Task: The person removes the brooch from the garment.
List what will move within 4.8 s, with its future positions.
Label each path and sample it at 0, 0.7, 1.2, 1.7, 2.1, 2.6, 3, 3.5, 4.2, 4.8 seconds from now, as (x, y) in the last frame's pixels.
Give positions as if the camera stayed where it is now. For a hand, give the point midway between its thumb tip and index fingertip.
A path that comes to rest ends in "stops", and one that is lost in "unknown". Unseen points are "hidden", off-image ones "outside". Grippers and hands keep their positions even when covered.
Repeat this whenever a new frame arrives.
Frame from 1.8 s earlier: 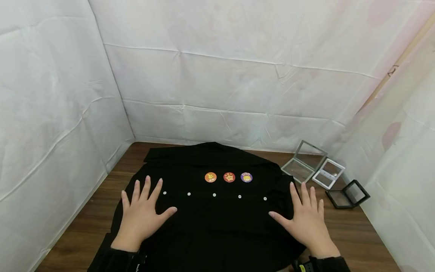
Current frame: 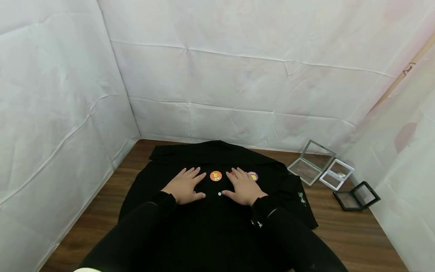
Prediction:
left hand: (204, 184) (210, 173) (212, 179) (215, 177) (215, 171) (212, 167) (211, 170) (210, 175) stops

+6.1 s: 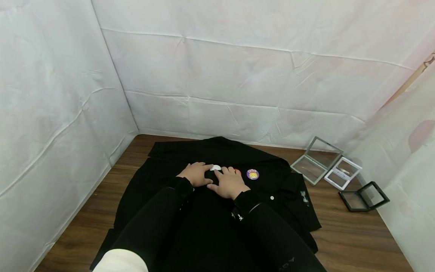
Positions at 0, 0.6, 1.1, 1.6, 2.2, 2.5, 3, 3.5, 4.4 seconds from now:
round orange pin badge: (215, 168) (216, 169) (216, 168) (216, 168) (215, 167) (215, 168) (216, 167) (216, 168) (207, 168)

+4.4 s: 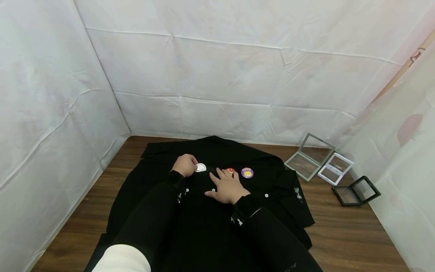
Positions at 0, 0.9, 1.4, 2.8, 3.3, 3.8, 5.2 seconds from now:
round orange pin badge: (200, 168) (201, 159) (203, 166) (224, 185) (221, 187) (224, 188) (227, 189)
left hand: (194, 168) (194, 161) (198, 171) (217, 189) (214, 187) (217, 189) (220, 191)

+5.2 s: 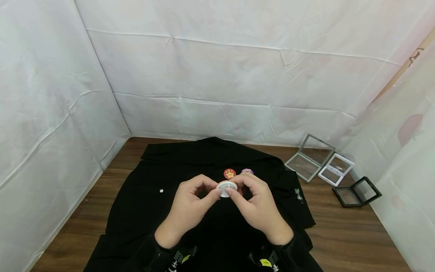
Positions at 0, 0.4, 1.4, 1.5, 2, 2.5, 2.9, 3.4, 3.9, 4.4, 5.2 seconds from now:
round orange pin badge: (227, 189) (227, 188) (225, 187) (225, 187) (225, 189) (223, 189) (227, 190) (228, 191) (236, 197) (249, 194) (300, 149)
left hand: (219, 191) (219, 190) (219, 189) (219, 188) (218, 190) (218, 190) (218, 190) (219, 190) (207, 197) (203, 204) unknown
right hand: (227, 190) (226, 189) (225, 188) (225, 188) (227, 186) (221, 188) (218, 194) (221, 197) (230, 201) (245, 197) (298, 153)

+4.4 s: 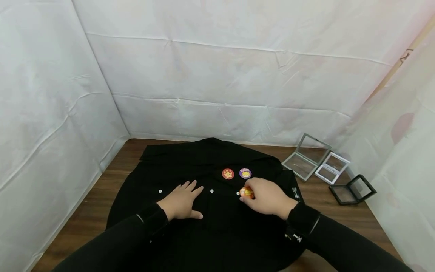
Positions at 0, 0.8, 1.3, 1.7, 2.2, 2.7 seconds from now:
round orange pin badge: (247, 193) (297, 148) (303, 151) (300, 160) (299, 163) (299, 164)
right hand: (243, 195) (295, 152) (304, 154) (302, 161) (300, 165) (300, 164)

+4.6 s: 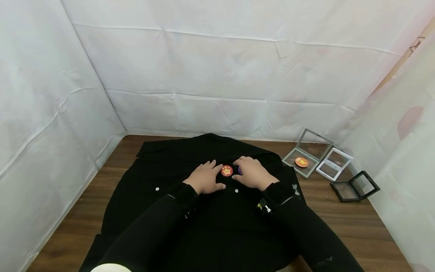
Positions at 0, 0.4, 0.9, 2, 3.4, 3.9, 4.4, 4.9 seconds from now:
right hand: (232, 172) (229, 176) (225, 173) (225, 169) (225, 169) (224, 176) stops

